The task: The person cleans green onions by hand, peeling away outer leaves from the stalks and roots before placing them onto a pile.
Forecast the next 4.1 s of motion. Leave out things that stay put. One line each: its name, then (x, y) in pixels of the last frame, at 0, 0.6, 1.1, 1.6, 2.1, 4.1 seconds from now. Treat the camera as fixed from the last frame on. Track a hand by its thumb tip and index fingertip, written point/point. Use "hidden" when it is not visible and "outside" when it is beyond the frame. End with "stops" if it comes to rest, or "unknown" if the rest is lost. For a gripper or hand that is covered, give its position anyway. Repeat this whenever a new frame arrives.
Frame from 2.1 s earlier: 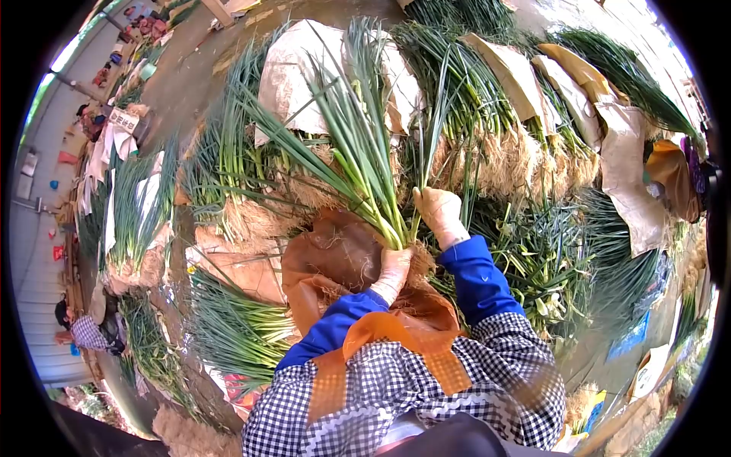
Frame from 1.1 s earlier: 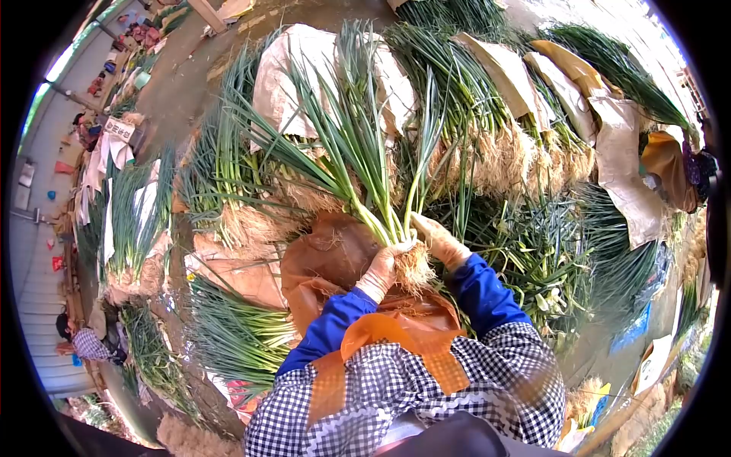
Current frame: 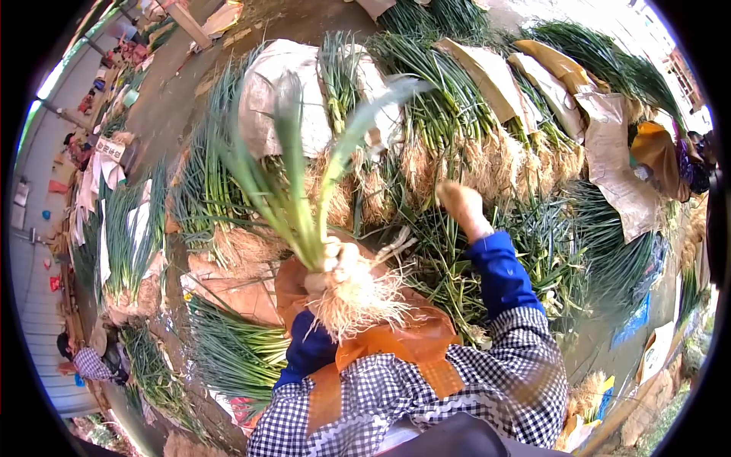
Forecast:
large bunch of green onions: (295, 200) (347, 210) (345, 202) (347, 201) (354, 202) (354, 197)
left hand: (325, 275)/(327, 251) (406, 256)/(412, 247) (413, 258)/(409, 249) (415, 257)/(408, 248) (403, 253)/(404, 246) (399, 253)/(400, 246)
right hand: (437, 190)/(446, 195) (428, 246)/(422, 249) (412, 199)/(427, 202) (413, 189)/(429, 189) (464, 321)/(469, 315) (410, 252)/(407, 245)

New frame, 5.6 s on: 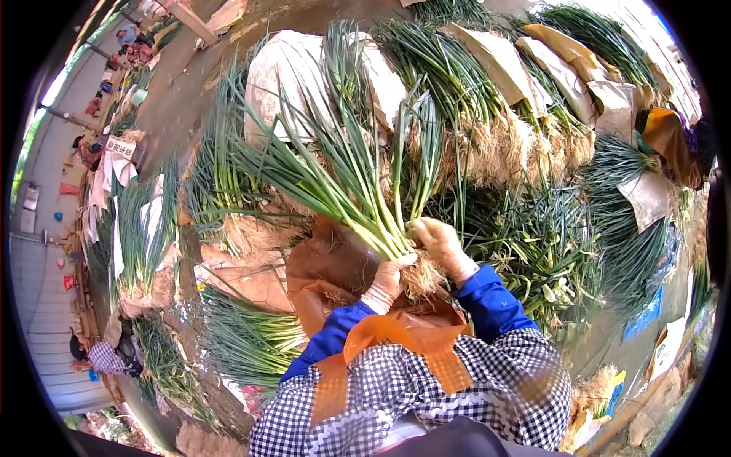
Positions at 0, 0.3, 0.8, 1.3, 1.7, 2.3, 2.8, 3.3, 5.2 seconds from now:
left hand: (411, 258)/(413, 239) (409, 255)/(411, 240) (395, 251)/(403, 240) (394, 252)/(404, 239) (392, 253)/(404, 239) (389, 254)/(400, 240) (385, 251)/(393, 239) (385, 254)/(399, 238) (403, 259)/(415, 239)
right hand: (418, 223)/(419, 226) (421, 196)/(419, 202) (479, 241)/(486, 243) (441, 238)/(442, 248) (425, 219)/(426, 218) (414, 243)/(407, 248) (426, 228)/(422, 231) (445, 237)/(441, 238) (465, 213)/(458, 216)

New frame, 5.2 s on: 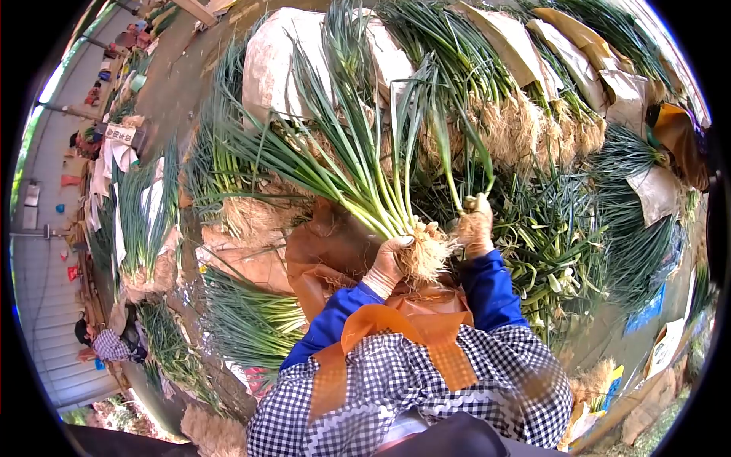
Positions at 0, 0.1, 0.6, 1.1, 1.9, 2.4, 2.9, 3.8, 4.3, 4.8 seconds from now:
large bunch of green onions: (365, 183) (367, 181) (372, 183) (378, 187) (375, 191) (369, 192) (345, 156) (208, 165) (97, 321) (207, 337)
left hand: (407, 242)/(420, 222) (409, 239)/(423, 218) (402, 238)/(412, 227) (409, 248)/(419, 234) (397, 254)/(413, 237) (392, 257)/(415, 241) (334, 184)/(370, 143) (48, 319)/(86, 134) (72, 375)/(68, 365) (249, 333)/(247, 324)
right hand: (472, 196)/(464, 199) (476, 192)/(462, 198) (479, 198)/(465, 201) (497, 180)/(485, 186) (437, 204)/(432, 205) (473, 200)/(468, 191) (451, 200)/(464, 152) (269, 195)/(252, 169) (382, 181)/(377, 171) (444, 187)/(445, 177)

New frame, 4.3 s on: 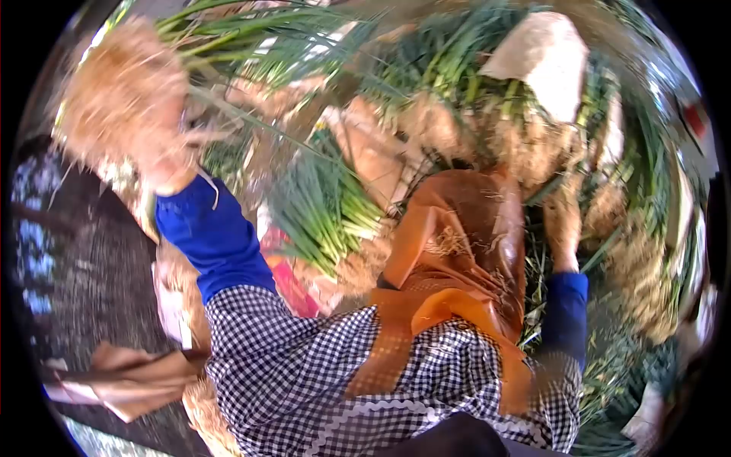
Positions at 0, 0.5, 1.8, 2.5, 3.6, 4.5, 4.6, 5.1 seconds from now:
large bunch of green onions: (211, 46) (270, 183) (285, 235) (282, 232) (291, 230) (304, 210) stops
left hand: (104, 73)/(113, 58) (313, 213)/(317, 204) (307, 263)/(303, 255) (299, 232)/(299, 229) (309, 244)/(309, 245) (526, 305)/(541, 306) (536, 321)/(531, 313) (563, 266)/(558, 268)
right hand: (552, 207)/(555, 196) (582, 257)/(587, 250) (572, 305)/(574, 301) (545, 306)/(547, 305) (544, 316)/(545, 316) (617, 282)/(620, 284) (644, 234)/(647, 239) (641, 213)/(645, 217)

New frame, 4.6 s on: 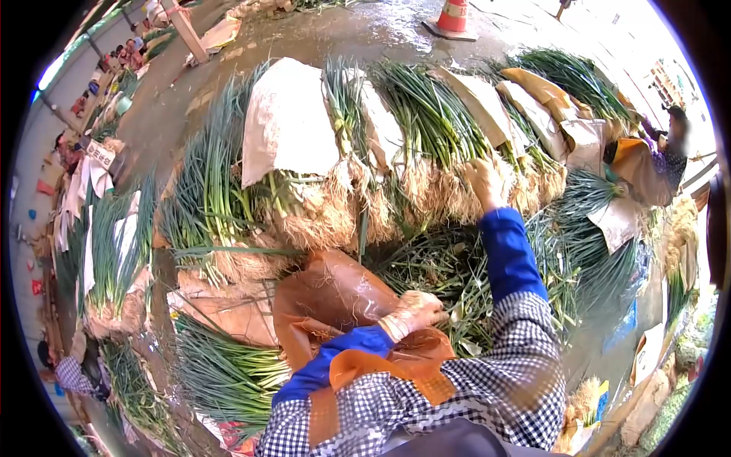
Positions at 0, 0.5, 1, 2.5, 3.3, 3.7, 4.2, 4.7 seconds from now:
small bunch of green onions: (459, 135) (452, 126) (455, 146) (412, 189) (408, 185) (413, 185) (417, 186) (410, 186)
left hand: (442, 314)/(434, 311) (423, 263)/(422, 265) (424, 235)/(416, 220) (420, 254)/(422, 246) (412, 256)/(413, 252) (417, 256)/(414, 253) (419, 258)/(417, 255) (410, 251)/(408, 252)
right hand: (467, 170)/(472, 168) (454, 155)/(459, 153) (450, 190)/(447, 188) (425, 233)/(424, 240) (402, 222)/(406, 220) (416, 212)/(422, 216) (416, 204)/(419, 208) (469, 266)/(478, 270)

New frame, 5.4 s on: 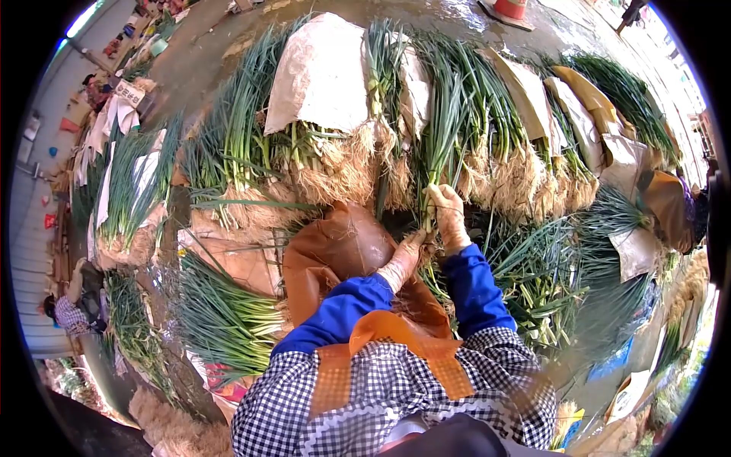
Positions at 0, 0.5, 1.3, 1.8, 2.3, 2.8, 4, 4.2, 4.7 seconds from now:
small bunch of green onions: (440, 154) (437, 160) (457, 163) (456, 187) (452, 186) (453, 190) (442, 156) (372, 100) (388, 182)
few green onion stalks: hidden hidden hidden hidden hidden hidden hidden (508, 127) (467, 169)
left hand: (423, 228)/(433, 233) (415, 223)/(423, 226) (420, 230)/(420, 223) (434, 257)/(433, 247) (427, 254)/(429, 240) (427, 255)/(426, 240) (409, 209)/(419, 213) (393, 179)/(397, 181) (443, 250)/(441, 244)
right hand: (431, 186)/(429, 195) (478, 277)/(485, 275) (451, 209)/(444, 211) (440, 214)/(454, 221) (478, 272)/(486, 275) (441, 213)/(447, 225) (493, 210)/(496, 218) (504, 154)/(512, 157) (450, 235)/(450, 233)

